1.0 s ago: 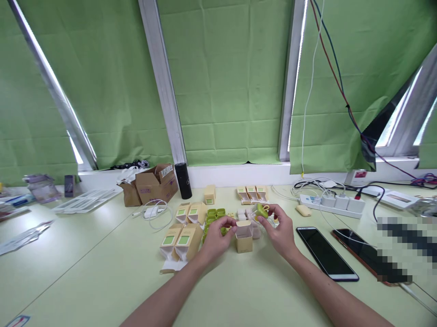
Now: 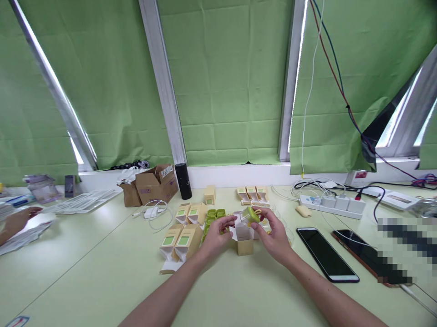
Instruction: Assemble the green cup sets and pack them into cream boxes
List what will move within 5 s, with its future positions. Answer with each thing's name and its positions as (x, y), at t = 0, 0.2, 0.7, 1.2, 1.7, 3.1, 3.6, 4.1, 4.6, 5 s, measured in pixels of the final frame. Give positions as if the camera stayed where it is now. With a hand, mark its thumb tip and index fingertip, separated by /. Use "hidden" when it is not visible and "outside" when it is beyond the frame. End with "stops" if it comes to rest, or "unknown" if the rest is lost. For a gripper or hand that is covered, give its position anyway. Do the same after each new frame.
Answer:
green cup set with clear lid: (252, 215) (249, 218) (252, 216) (247, 221) (245, 228) (243, 236) stops
right hand: (253, 222)/(253, 211) (250, 225)/(249, 213) (252, 221)/(251, 212) (250, 228)/(247, 216) (248, 235)/(244, 224) (247, 231)/(244, 236) (251, 228)/(244, 230) (259, 223)/(251, 219) stops

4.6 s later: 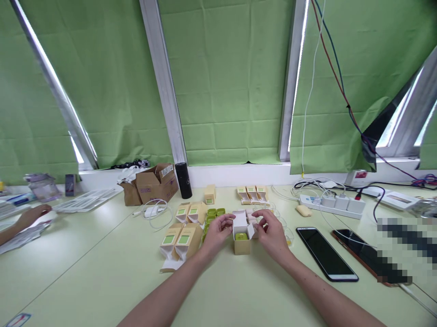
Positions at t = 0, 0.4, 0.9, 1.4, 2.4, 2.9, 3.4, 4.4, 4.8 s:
left hand: (235, 230)/(236, 219) (240, 230)/(235, 219) (241, 232)/(234, 220) (240, 232)/(234, 220) (239, 231)/(232, 220) (239, 232)/(234, 222) (240, 231)/(236, 229) (236, 237)/(236, 238) (235, 241)/(239, 242)
right hand: (257, 224)/(252, 218) (256, 224)/(253, 218) (256, 224)/(252, 218) (252, 226)/(250, 219) (248, 229)/(248, 222) (248, 229)/(248, 223) (253, 230)/(248, 223) (251, 237)/(247, 238) (251, 239)/(247, 240)

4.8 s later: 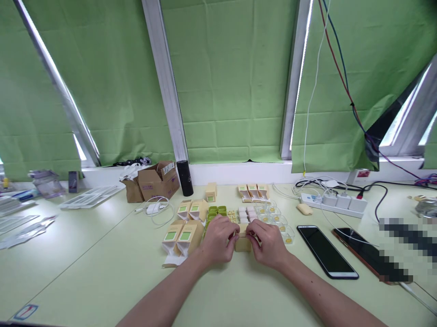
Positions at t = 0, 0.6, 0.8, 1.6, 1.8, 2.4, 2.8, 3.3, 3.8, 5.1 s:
small cream box: (242, 242) (243, 240) (243, 240) (241, 238) (241, 238) (242, 238) (244, 238) (246, 237) (229, 188) hidden
left hand: (236, 238)/(240, 239) (236, 240)/(238, 242) (236, 241)/(237, 244) (231, 225)/(231, 234) (232, 224)/(237, 222) (231, 224)/(230, 235) (239, 230)/(242, 222) (240, 244)/(250, 227) (226, 192)/(230, 184) (234, 201)/(231, 195)
right hand: (252, 236)/(248, 237) (251, 238)/(249, 241) (252, 239)/(250, 243) (257, 231)/(251, 226) (253, 238)/(249, 232) (258, 230)/(251, 224) (261, 227)/(254, 220) (263, 226)/(255, 217) (258, 229)/(251, 222) (256, 232)/(248, 225)

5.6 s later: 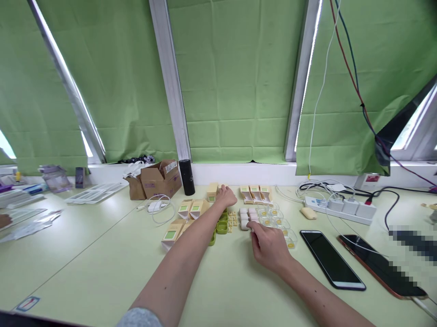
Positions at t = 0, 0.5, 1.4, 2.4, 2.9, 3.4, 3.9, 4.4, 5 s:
green square cup: (212, 240) (212, 240) (212, 240) (211, 239) (229, 233) (246, 226) stops
right hand: (256, 236)/(248, 228) (257, 236)/(248, 228) (253, 240)/(246, 236) (244, 255)/(243, 256) (244, 246)/(240, 226) (251, 232)/(250, 214) (251, 232)/(251, 215) (251, 233)/(251, 216) (249, 233)/(247, 214)

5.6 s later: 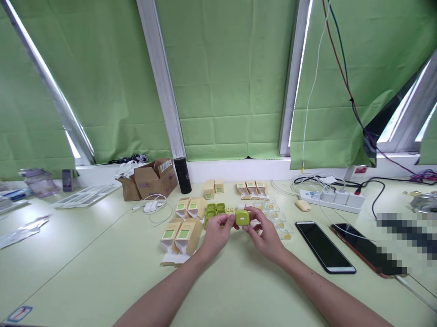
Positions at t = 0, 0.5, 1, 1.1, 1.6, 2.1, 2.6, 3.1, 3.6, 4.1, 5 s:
green square cup: (242, 218) (243, 216) (244, 217) (244, 219) (243, 222) (228, 206) (232, 210) (234, 211) (235, 212) (234, 212) (239, 216)
small cream plastic insert: hidden hidden hidden hidden hidden hidden hidden hidden hidden (241, 219) (255, 214)
left hand: (236, 215)/(238, 228) (238, 219)/(238, 228) (240, 223)/(235, 212) (241, 226)/(237, 210) (241, 229)/(247, 214) (231, 213)/(224, 200) (236, 220)/(228, 204) (236, 220)/(230, 205) (234, 220)/(229, 205) (234, 219)/(229, 205) (238, 223)/(234, 210)
right hand: (246, 226)/(244, 210) (246, 223)/(244, 208) (249, 221)/(243, 211) (249, 221)/(242, 212) (246, 222)/(240, 215) (240, 238)/(230, 232) (229, 246)/(224, 233) (230, 244)/(225, 232) (234, 243)/(229, 239) (249, 224)/(240, 222) (257, 210)/(256, 219)

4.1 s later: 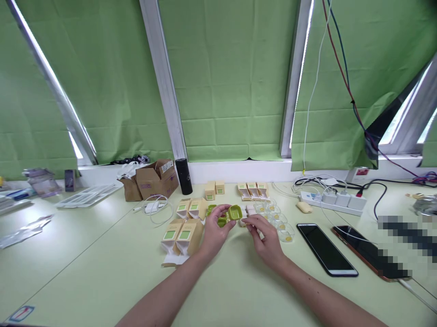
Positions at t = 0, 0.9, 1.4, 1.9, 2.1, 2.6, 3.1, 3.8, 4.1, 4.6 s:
green square cup: (235, 213) (240, 217) (241, 218) (242, 218) (242, 220) (244, 223) stops
small cream plastic insert: (242, 221) (256, 216) (252, 217) (251, 218) (248, 220) (248, 222) (248, 224) hidden hidden hidden
left hand: (235, 220)/(230, 206) (239, 224)/(236, 211) (240, 225)/(237, 211) (240, 226)/(237, 212) (241, 229)/(240, 213) (241, 232)/(243, 216) (242, 233)/(244, 216) stops
right hand: (250, 226)/(241, 223) (259, 211)/(257, 220) (252, 217)/(252, 214) (251, 220)/(249, 215) (251, 221)/(246, 218) (253, 222)/(247, 221) (252, 224)/(246, 223) (251, 224)/(245, 226) (251, 224)/(245, 226) (250, 225)/(245, 229)

